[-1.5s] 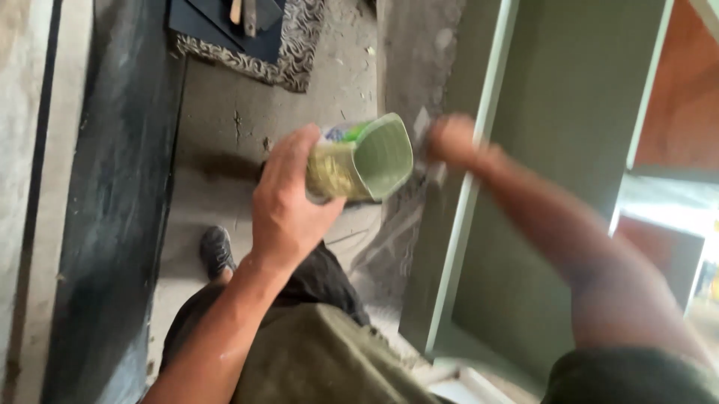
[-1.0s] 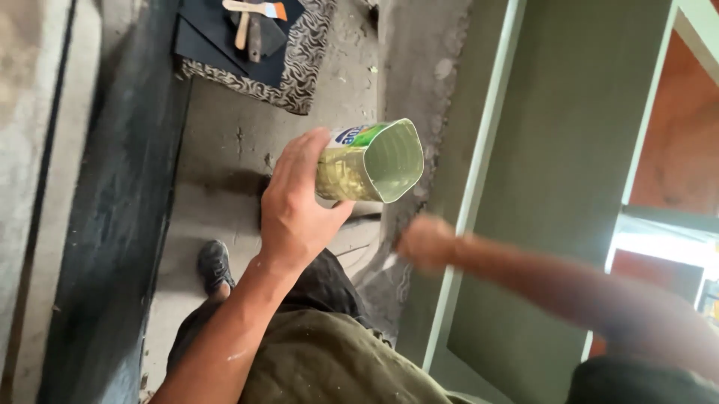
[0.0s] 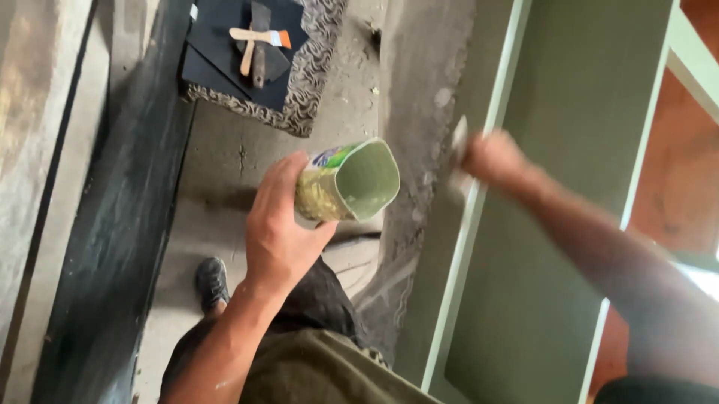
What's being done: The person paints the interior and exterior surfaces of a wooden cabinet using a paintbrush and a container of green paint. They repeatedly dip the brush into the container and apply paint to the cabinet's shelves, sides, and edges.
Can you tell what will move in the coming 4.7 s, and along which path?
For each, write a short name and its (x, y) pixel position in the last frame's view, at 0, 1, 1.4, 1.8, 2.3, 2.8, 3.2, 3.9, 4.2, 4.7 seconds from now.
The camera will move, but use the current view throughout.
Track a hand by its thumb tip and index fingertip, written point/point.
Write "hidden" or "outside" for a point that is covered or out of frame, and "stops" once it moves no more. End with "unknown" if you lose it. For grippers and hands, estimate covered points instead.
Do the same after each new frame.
green paint container: (348, 181) (358, 232) (314, 182) (308, 166) (320, 154) (384, 33) (381, 54) (368, 279) (333, 310) (323, 359)
white-handled paintbrush: (460, 155) (478, 131) (393, 289) (426, 83) (406, 231) outside (401, 211) (405, 316) (419, 201) (429, 197)
left hand: (333, 210)/(304, 162) (343, 259)/(319, 211) (301, 209)/(266, 167) (296, 201)/(261, 155) (310, 180)/(273, 129) (366, 62)/outside (366, 88)/(342, 16) (359, 303)/(328, 268) (325, 331)/(291, 306) (318, 382)/(279, 361)
right hand: (464, 163)/(467, 170) (484, 133)/(487, 144) (404, 284)/(419, 290) (444, 101)/(443, 106) (396, 235)/(410, 233) (453, 8)/(456, 8) (395, 220)/(418, 222) (405, 317)/(408, 324) (427, 214)/(428, 221) (439, 205)/(450, 217)

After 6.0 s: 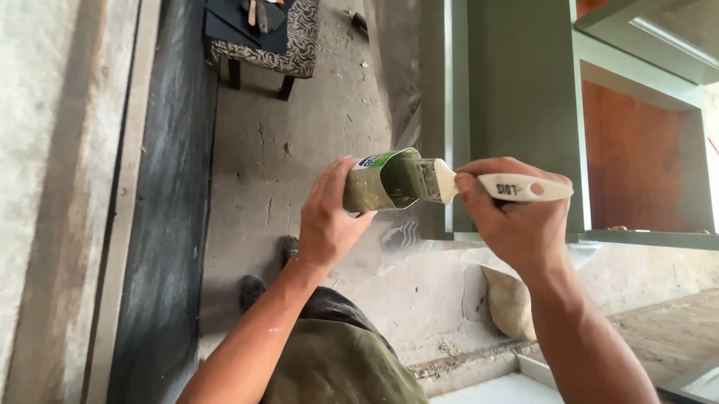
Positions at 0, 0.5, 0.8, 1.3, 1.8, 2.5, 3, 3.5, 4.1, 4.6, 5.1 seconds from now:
green paint container: (382, 182) (401, 200) (390, 181) (332, 192) (321, 187) (326, 182) (346, 187) (347, 200) (337, 201) (335, 193) (377, 190)
white-handled paintbrush: (483, 184) (509, 202) (535, 178) (427, 176) (425, 152) (423, 197) (445, 208) (425, 227) (465, 192) (452, 176) (469, 298)
left hand: (373, 207)/(354, 163) (388, 220)/(373, 178) (378, 208)/(357, 163) (329, 216)/(298, 183) (319, 212)/(284, 182) (328, 208)/(290, 176) (343, 211)/(311, 180) (342, 220)/(315, 190) (332, 221)/(301, 191) (332, 216)/(298, 185) (366, 222)/(344, 179)
right hand: (456, 185)/(455, 182) (482, 198)/(479, 191) (515, 168)/(520, 170) (423, 175)/(438, 180) (422, 153)/(436, 158) (423, 197)/(435, 202) (447, 204)/(455, 209) (418, 231)/(424, 227) (448, 196)/(457, 193) (441, 188)/(448, 180) (461, 316)/(462, 300)

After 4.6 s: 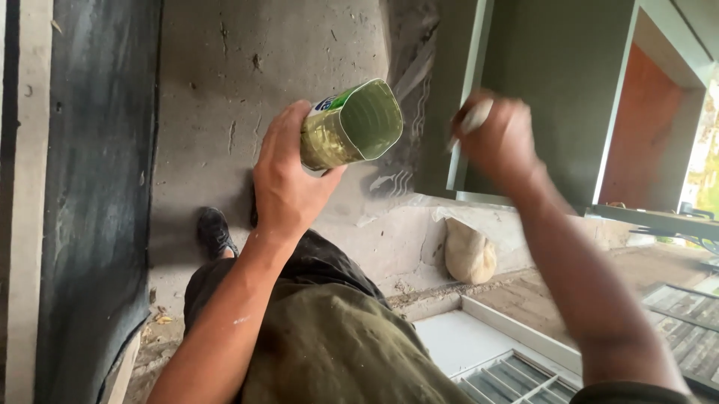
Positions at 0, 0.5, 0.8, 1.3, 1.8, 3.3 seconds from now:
green paint container: (351, 125) (404, 128) (439, 162) (446, 175) (447, 170) (327, 101)
white-handled paintbrush: (470, 121) (467, 256) (449, 235) (491, 247) (521, 266) (407, 150)
left hand: (340, 153)/(304, 106) (382, 166)/(368, 107) (410, 199)/(415, 136) (413, 210)/(428, 147) (418, 210)/(433, 144) (318, 148)/(276, 85)
right hand: (454, 133)/(464, 125) (455, 273)/(459, 257) (447, 242)/(448, 237) (488, 249)/(492, 243) (516, 270)/(520, 262) (402, 140)/(410, 149)

